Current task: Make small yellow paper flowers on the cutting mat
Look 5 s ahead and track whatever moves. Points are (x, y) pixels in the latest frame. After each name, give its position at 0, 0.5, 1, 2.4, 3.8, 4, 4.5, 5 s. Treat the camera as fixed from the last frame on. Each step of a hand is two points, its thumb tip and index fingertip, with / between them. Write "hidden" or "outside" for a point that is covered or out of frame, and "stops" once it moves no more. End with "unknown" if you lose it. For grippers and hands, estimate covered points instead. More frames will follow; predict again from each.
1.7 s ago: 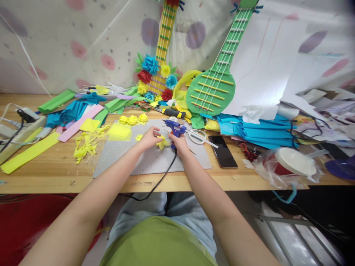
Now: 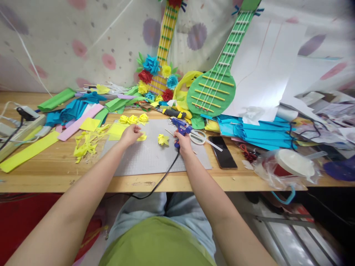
blue hot glue gun: (181, 128) (172, 133) (171, 133) (182, 126) stops
small yellow paper petal: (141, 136) (146, 134) (148, 132) (152, 129) (159, 137) (158, 137) hidden hidden
left hand: (142, 134)/(141, 132) (148, 132)/(146, 133) (150, 131)/(148, 133) (158, 129)/(155, 130) (159, 135)/(152, 132) (157, 136)/(151, 131) (157, 133)/(151, 129) (158, 131)/(155, 127)
right hand: (174, 132)/(177, 132) (167, 137)/(170, 141) (166, 137)/(169, 140) (178, 128)/(178, 133) stops

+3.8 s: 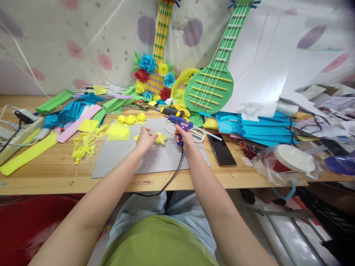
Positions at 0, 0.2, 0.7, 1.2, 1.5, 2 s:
blue hot glue gun: (180, 123) (180, 123) (180, 123) (180, 124) (177, 127) (172, 127)
right hand: (177, 126)/(177, 131) (176, 126)/(177, 131) (176, 126)/(176, 131) (176, 126)/(176, 132) (167, 134)/(173, 132) (164, 137)/(168, 133)

